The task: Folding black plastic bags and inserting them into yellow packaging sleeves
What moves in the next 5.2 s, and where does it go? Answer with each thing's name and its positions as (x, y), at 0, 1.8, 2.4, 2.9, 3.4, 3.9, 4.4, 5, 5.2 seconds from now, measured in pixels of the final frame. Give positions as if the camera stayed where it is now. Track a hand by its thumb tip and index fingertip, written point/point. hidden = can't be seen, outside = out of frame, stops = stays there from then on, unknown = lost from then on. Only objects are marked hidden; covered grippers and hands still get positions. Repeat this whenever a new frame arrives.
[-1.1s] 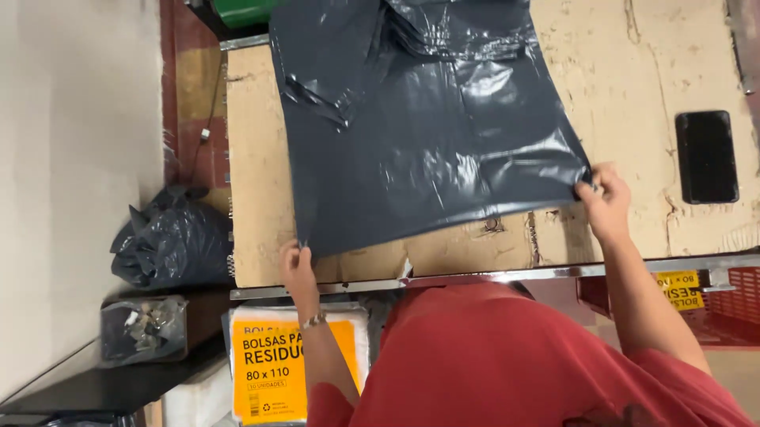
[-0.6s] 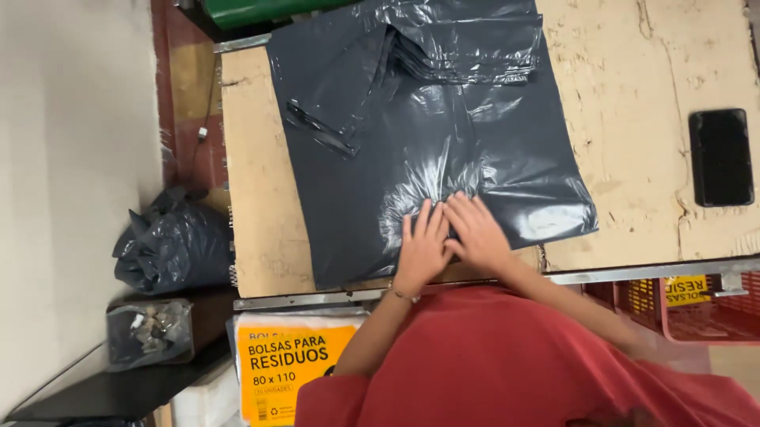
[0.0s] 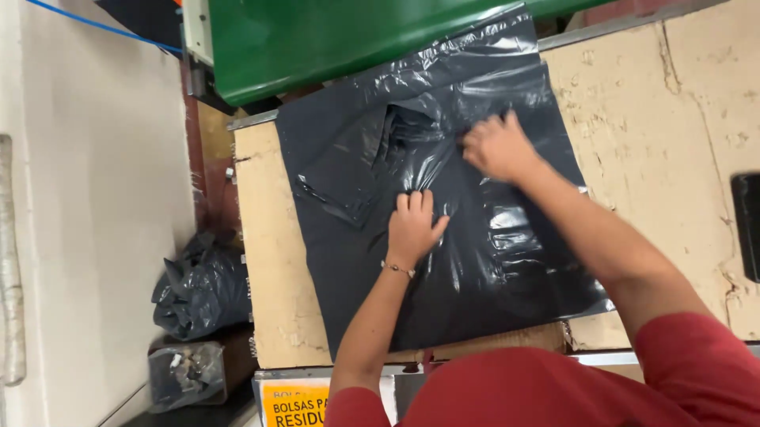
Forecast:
black plastic bag stack: (433, 196) (427, 228) (434, 221) (412, 242) (425, 250) (423, 242) (428, 245) (486, 265) (500, 255)
left hand: (448, 219)/(428, 192) (283, 212)/(268, 184) (317, 168)/(303, 149) (275, 221)/(282, 215) (362, 314)/(360, 309) (368, 260)/(331, 245) (369, 264)/(326, 236) (459, 333)/(451, 323) (424, 246)/(440, 255)
right hand: (464, 156)/(461, 133) (570, 121)/(536, 117) (498, 109)/(497, 81) (594, 158)/(601, 166) (545, 299)/(543, 278) (501, 240)/(526, 200) (523, 195)/(558, 156) (449, 367)/(450, 349) (508, 311)/(511, 303)

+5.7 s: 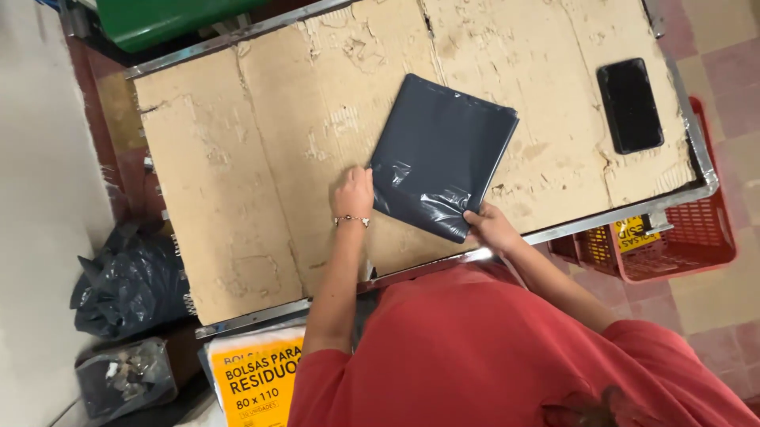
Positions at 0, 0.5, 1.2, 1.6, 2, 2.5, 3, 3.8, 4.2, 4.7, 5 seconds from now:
black plastic bag stack: (442, 157) (442, 177) (377, 186) (381, 191) (388, 206) (483, 189) (431, 222) (433, 213) (378, 202) (363, 220) (391, 253)
yellow printed packaging sleeve: (264, 385) (264, 385) (270, 391) (239, 421) (177, 275) (281, 146) (280, 145) (281, 148) (273, 130) (282, 125) (353, 168)
left hand: (371, 168)/(360, 178) (420, 161)/(413, 156) (335, 370)/(323, 365) (259, 411)/(264, 407) (246, 235)/(249, 235) (347, 201)/(334, 189) (339, 179)/(341, 183) (332, 200)/(327, 179) (301, 225)/(290, 219) (291, 233)/(276, 211) (337, 278)/(337, 251)
right hand: (461, 210)/(460, 210) (469, 137)/(470, 92) (409, 184)/(409, 174) (415, 190)/(412, 178) (422, 202)/(421, 194) (522, 201)/(524, 190) (473, 218)/(471, 207) (473, 207)/(472, 198) (400, 227)/(408, 218) (362, 133)/(368, 135) (428, 201)/(436, 206)

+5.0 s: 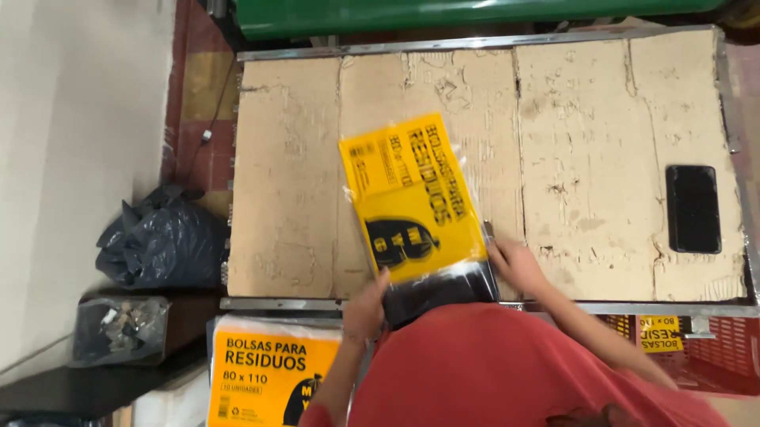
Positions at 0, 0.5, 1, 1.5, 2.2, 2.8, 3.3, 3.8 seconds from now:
yellow printed packaging sleeve: (412, 199) (456, 173) (442, 212) outside (676, 340) stops
black plastic bag stack: hidden hidden hidden hidden hidden outside outside (388, 165)
left hand: (377, 296)/(386, 271) (408, 246)/(419, 229) (501, 285)/(516, 275) (502, 273)/(512, 263) (499, 235)/(502, 233) (413, 67)/(412, 74) (356, 81)/(364, 91) (249, 314)/(227, 357)
right hand: (487, 249)/(493, 256) (530, 242)/(536, 244) (525, 267)/(517, 244) outside (651, 360)/(645, 357) (528, 278)/(521, 277) (517, 220)/(513, 217) (523, 192)/(525, 183)

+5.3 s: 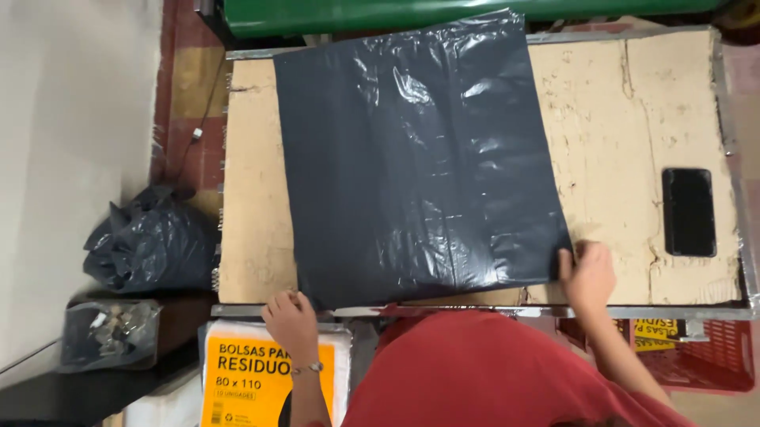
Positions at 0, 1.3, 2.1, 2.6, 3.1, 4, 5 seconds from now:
black plastic bag stack: (418, 166) (419, 150) (412, 172) (420, 167) (414, 167) (447, 184) (467, 202)
left hand: (308, 291)/(305, 295) (367, 101)/(369, 91) (355, 103)/(338, 75) (298, 107)/(303, 79) (272, 109)/(288, 87) (367, 215)/(354, 184) (368, 265)/(366, 262)
right hand: (554, 252)/(565, 248) (508, 33)/(518, 16) (468, 89)/(456, 67) (506, 68)/(511, 60) (594, 102)/(593, 100) (475, 220)/(496, 182) (396, 276)/(399, 236)

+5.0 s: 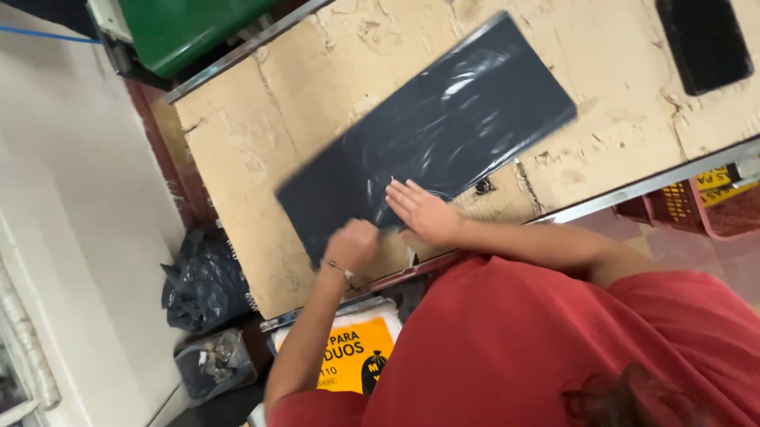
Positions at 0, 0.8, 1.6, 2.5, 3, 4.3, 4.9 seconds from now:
black plastic bag stack: (427, 140) (470, 119) (440, 164) (414, 166) (414, 166) (467, 145) (490, 173)
yellow printed packaging sleeve: (344, 359) (344, 359) (344, 359) (332, 367) (306, 393) (305, 131) (306, 127)
left hand: (371, 236)/(368, 235) (401, 148)/(393, 153) (384, 189)/(388, 186) (393, 342)/(375, 345) (319, 400)/(330, 400) (379, 203)/(364, 171) (384, 155)/(371, 166)
right hand: (400, 237)/(385, 198) (491, 185)/(489, 185) (466, 109)/(465, 94) (440, 153)/(441, 145) (444, 152)/(444, 148) (512, 139)/(513, 142) (536, 160)/(538, 161)

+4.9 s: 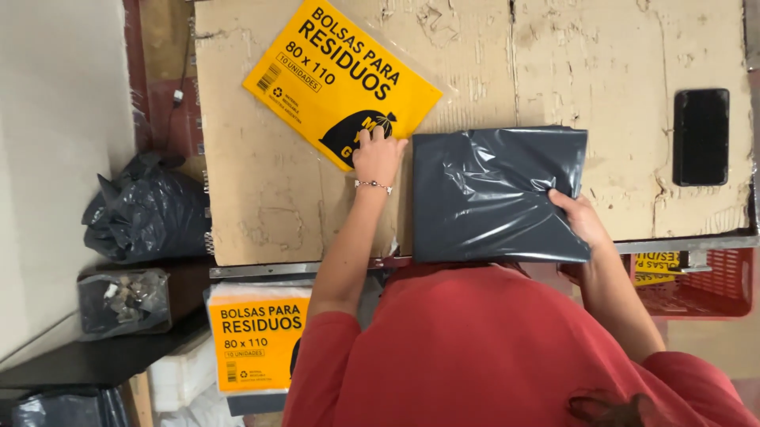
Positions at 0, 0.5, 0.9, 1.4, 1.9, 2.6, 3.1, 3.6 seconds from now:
black plastic bag stack: (499, 193) (479, 187) (433, 172) (418, 186) (462, 244) hidden hidden hidden
yellow printed packaging sleeve: (342, 85) (346, 83) (328, 73) (332, 76) (442, 145) (497, 127) (675, 309) outside
left hand: (407, 142)/(389, 148) (383, 167)/(380, 162) (336, 177)/(327, 169) (329, 182)/(322, 156) (392, 248)/(407, 228) (461, 221)/(477, 221) (463, 241)/(471, 231) (477, 225)/(484, 225)
right hand: (546, 195)/(545, 197) (523, 182)/(521, 184) (455, 197)/(459, 198) (422, 95)/(423, 96) (517, 211)/(522, 222) (483, 197)/(446, 216) (647, 328)/(606, 331) outside

